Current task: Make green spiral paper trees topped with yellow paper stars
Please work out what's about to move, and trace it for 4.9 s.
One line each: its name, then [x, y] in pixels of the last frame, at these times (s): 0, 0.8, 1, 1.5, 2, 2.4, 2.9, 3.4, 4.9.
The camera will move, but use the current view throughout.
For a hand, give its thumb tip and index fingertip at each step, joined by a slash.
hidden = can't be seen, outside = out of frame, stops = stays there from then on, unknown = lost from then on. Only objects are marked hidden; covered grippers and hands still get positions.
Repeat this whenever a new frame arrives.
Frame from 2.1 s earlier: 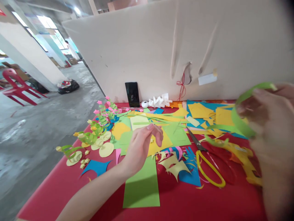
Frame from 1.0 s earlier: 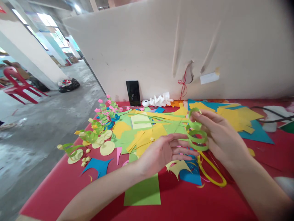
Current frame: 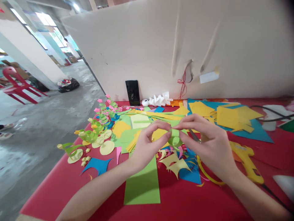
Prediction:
green paper spiral strip: [175, 139] [178, 164] [178, 162] [177, 150] [181, 141] [175, 129] [176, 131] [176, 131] [189, 145]
yellow paper star on a stick: [152, 139] [152, 139] [152, 139] [152, 139] [152, 139] [152, 139] [152, 139] [152, 139] [189, 133]
left hand: [170, 132]/[171, 132] [179, 144]/[179, 145] [180, 145]/[180, 147] [172, 132]/[183, 141] [173, 134]/[185, 141] [186, 156]/[194, 170] [192, 191]/[188, 194] [146, 142]/[144, 141] [181, 148]/[177, 151]
right hand: [179, 132]/[175, 131] [177, 138]/[179, 142] [178, 139]/[179, 143] [180, 137]/[184, 143] [192, 130]/[194, 135] [180, 123]/[182, 123] [172, 121]/[175, 123] [174, 120]/[176, 120] [192, 134]/[189, 128]

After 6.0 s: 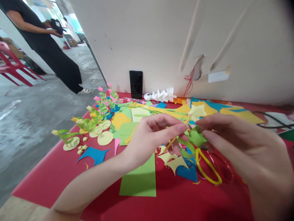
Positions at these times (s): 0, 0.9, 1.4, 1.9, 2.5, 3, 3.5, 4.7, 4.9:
green paper spiral strip: [192, 141] [189, 140] [179, 147] [173, 136] [170, 149] [176, 171] [184, 179] [182, 163] [181, 164]
yellow paper star on a stick: [194, 114] [191, 114] [192, 112] [187, 111] [192, 120] [208, 138] [212, 132] [194, 117] [193, 114]
yellow hot glue gun: [248, 158] [248, 158] [248, 158] [248, 158] [248, 158] [248, 158] [248, 158] [253, 154] [262, 149]
left hand: [187, 127]/[186, 133] [187, 125]/[186, 127] [185, 123]/[183, 126] [176, 120]/[176, 122] [184, 127]/[181, 131] [195, 147]/[190, 150] [199, 155]/[196, 162] [186, 140]/[185, 147] [186, 139]/[186, 144]
right hand: [202, 133]/[197, 124] [194, 146]/[197, 134] [205, 148]/[206, 136] [229, 141]/[229, 143] [232, 148]/[238, 152] [191, 148]/[192, 147] [198, 141]/[197, 143] [245, 155]/[245, 153] [243, 155]/[244, 152]

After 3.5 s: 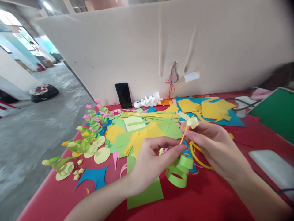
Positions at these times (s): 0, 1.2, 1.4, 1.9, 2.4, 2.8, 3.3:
green paper spiral strip: [179, 170] [175, 157] [175, 158] [171, 156] stops
yellow paper star on a stick: [191, 125] [177, 116] [174, 114] stops
yellow hot glue gun: [230, 136] [233, 135] [236, 129] [214, 128] [208, 128] stops
left hand: [186, 146]/[186, 152] [175, 136]/[176, 142] [174, 135]/[175, 140] [170, 135]/[175, 143] [172, 134]/[175, 140] stops
right hand: [182, 134]/[183, 137] [229, 137]/[228, 135] [225, 138]/[226, 134] [197, 147]/[205, 135] [193, 148]/[202, 144] [193, 148]/[201, 141] [194, 147]/[200, 141]

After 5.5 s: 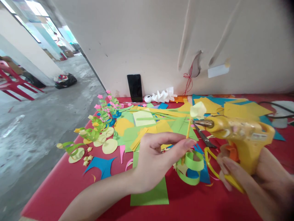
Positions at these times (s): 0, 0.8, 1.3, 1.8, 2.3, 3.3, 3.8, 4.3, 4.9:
green paper spiral strip: [190, 168] [190, 169] [190, 168] [189, 168] [191, 169] [191, 170] [190, 168] [190, 171] [213, 163]
yellow paper star on a stick: [197, 113] [196, 113] [196, 112] [193, 112] [190, 113] [193, 111] [195, 114] [198, 117] [207, 123]
yellow hot glue gun: [244, 137] [248, 139] [244, 138] [266, 133] [273, 128] [229, 136] [244, 157] stops
left hand: [194, 142]/[197, 150] [192, 141]/[196, 150] [193, 141]/[198, 151] [186, 141]/[192, 149] [185, 141]/[191, 151] [186, 141]/[194, 148] [190, 144]/[199, 150] [193, 144]/[198, 153] [206, 149]/[209, 160]
right hand: [220, 162]/[228, 158] [222, 163]/[232, 161] [220, 160]/[230, 154] [226, 141]/[264, 151] [224, 140]/[268, 143] [223, 141]/[228, 136] [196, 171]/[212, 174] unknown

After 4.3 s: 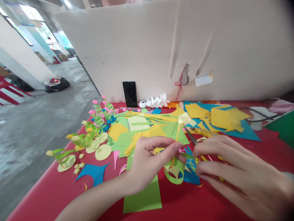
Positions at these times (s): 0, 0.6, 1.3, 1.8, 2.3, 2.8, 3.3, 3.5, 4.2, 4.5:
green paper spiral strip: [177, 169] [195, 161] [191, 164] [193, 156] [198, 151] [198, 156] [190, 145] stops
yellow paper star on a stick: [183, 121] [190, 126] [195, 131] [195, 129] [192, 124] [199, 131] [204, 135] [207, 136] stops
left hand: [179, 145]/[184, 153] [189, 148]/[192, 158] [192, 153]/[193, 165] [192, 151]/[192, 161] [188, 147]/[192, 156] [194, 156]/[197, 164] [197, 160]/[203, 165] [198, 160]/[203, 166] [199, 164]/[204, 169] [199, 165]/[207, 172]

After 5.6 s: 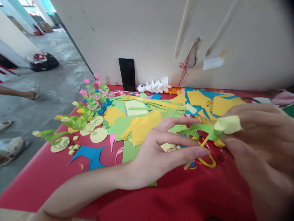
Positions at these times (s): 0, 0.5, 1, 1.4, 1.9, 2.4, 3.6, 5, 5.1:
green paper spiral strip: [195, 130] [196, 132] [194, 133] [194, 133] [193, 132] [180, 116] [178, 116] [186, 122] [190, 123]
yellow paper star on a stick: [226, 126] [231, 134] [231, 136] [228, 134] [231, 137] [228, 124] [231, 117] [229, 109] [232, 108]
left hand: [207, 153]/[211, 163] [209, 160]/[216, 165] [213, 164]/[214, 164] [210, 163]/[207, 168] [209, 161]/[204, 166] [189, 132]/[189, 134] [201, 140]/[198, 141] [159, 112]/[158, 162] [157, 110]/[157, 161]
right hand: [218, 137]/[223, 121] [216, 138]/[212, 130] [217, 142]/[214, 137] [214, 141]/[210, 135] [222, 144]/[221, 133] [212, 137]/[217, 132] [195, 135]/[191, 131] [196, 136]/[188, 127] [197, 135]/[192, 132]

